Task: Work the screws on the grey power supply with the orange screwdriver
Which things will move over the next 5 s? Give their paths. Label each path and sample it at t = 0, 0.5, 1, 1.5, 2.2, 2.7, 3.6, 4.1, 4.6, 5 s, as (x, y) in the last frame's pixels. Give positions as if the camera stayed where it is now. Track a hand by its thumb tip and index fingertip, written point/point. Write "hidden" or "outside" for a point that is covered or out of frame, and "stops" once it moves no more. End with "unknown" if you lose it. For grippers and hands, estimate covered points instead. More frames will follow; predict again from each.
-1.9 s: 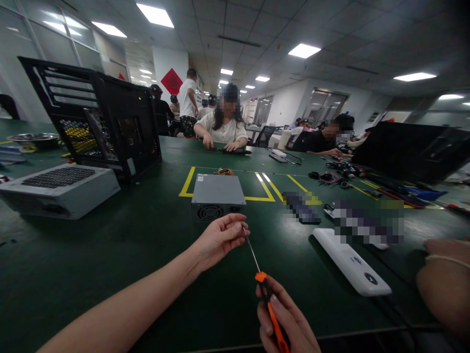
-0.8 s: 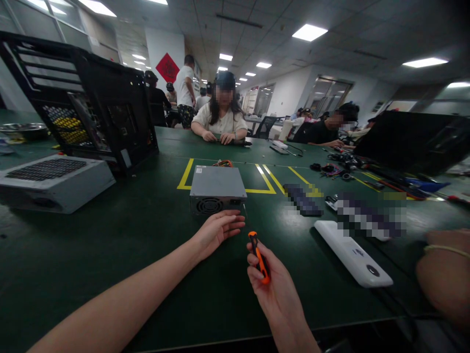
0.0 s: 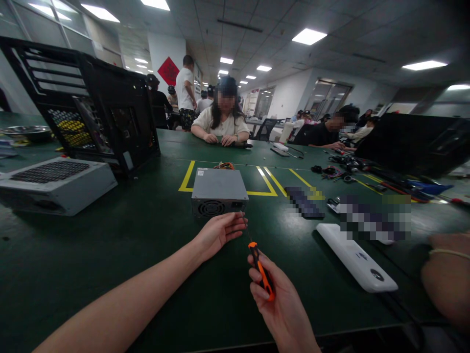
orange and black screwdriver: (258, 262) (256, 267) (261, 272) (266, 273) (262, 271) (265, 270) (266, 273) (250, 283) (250, 281) (258, 264)
left hand: (236, 214)/(243, 215) (236, 213)/(239, 218) (239, 215)/(240, 225) (244, 224)/(237, 234) (233, 215)/(240, 219) (236, 244)/(242, 241) (237, 234)/(234, 235) (233, 215)/(234, 208) (238, 221)/(239, 211) (238, 223)/(238, 215)
right hand: (259, 256)/(255, 252) (261, 263)/(252, 258) (264, 269)/(258, 263) (263, 278)/(261, 270) (265, 266)/(259, 262) (267, 268)/(265, 261) (268, 270)/(264, 263) (251, 281)/(246, 274) (250, 279)/(247, 272) (258, 256)/(256, 254)

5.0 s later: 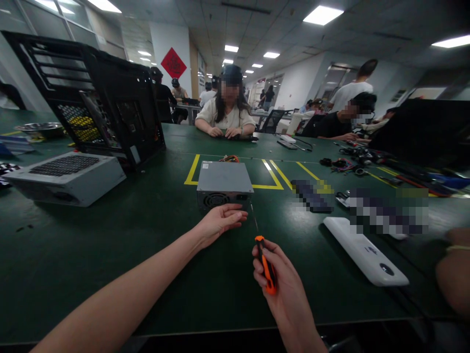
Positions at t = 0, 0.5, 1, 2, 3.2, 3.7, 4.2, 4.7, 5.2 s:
orange and black screwdriver: (263, 254) (260, 244) (259, 241) (250, 246) (248, 248) (252, 248) (250, 246) (252, 248) (254, 247)
left hand: (242, 214)/(243, 207) (243, 217)/(244, 210) (241, 213)/(242, 208) (214, 201)/(225, 190) (216, 204)/(222, 191) (224, 217)/(236, 207) (225, 219)/(238, 208) (225, 219)/(238, 208) (225, 218)/(240, 205)
right hand: (263, 247)/(260, 244) (260, 236)/(259, 233) (259, 233)/(257, 229) (252, 237)/(245, 237) (251, 243)/(241, 240) (252, 242)/(247, 240) (251, 246)/(250, 244) (252, 244)/(248, 242) (257, 246)/(253, 243)

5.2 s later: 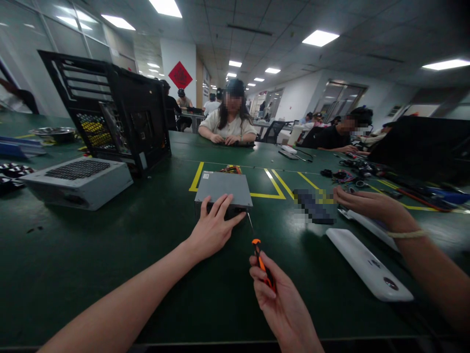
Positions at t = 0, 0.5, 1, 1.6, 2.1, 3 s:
orange and black screwdriver: (260, 256) (261, 255) (261, 257) (264, 261) (246, 256) (246, 256)
left hand: (231, 226)/(246, 213) (232, 225)/(246, 214) (232, 225)/(247, 214) (231, 225)/(246, 215) (223, 217)/(228, 216) (224, 217)/(234, 211)
right hand: (262, 256)/(258, 252) (263, 254)/(256, 250) (264, 254)/(258, 252) (265, 259)/(261, 260) (249, 252)/(246, 254) (249, 255)/(245, 256)

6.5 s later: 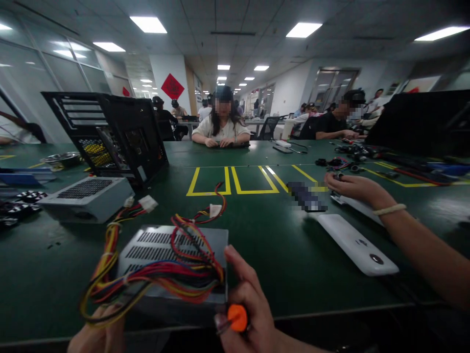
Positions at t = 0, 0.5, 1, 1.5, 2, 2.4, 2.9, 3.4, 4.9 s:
orange and black screwdriver: (235, 319) (299, 254) (268, 199) (259, 179) (262, 186) (264, 192) (259, 194) (263, 193) (278, 256)
grey power supply with coloured cables: (175, 275) (240, 245) (233, 213) (225, 191) stops
right hand: (224, 316)/(225, 314) (279, 256)/(281, 235) (259, 202)/(258, 207) (251, 178)/(252, 184) (258, 185)/(261, 194) (260, 194)/(260, 203) (255, 197)/(255, 205) (258, 195)/(258, 203) (277, 276)/(299, 249)

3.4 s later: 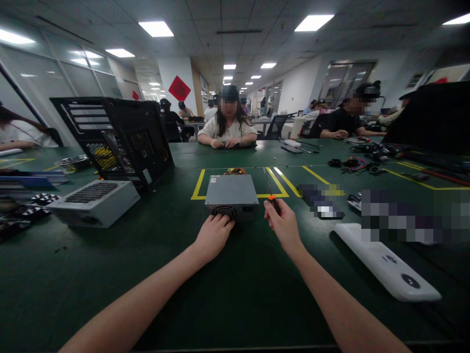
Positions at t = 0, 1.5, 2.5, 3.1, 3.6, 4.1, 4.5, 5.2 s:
orange and black screwdriver: (272, 201) (296, 292) hidden (250, 294) (251, 284) (252, 258) (250, 254) (250, 252)
right hand: (267, 203)/(267, 211) (295, 318)/(325, 288) unknown

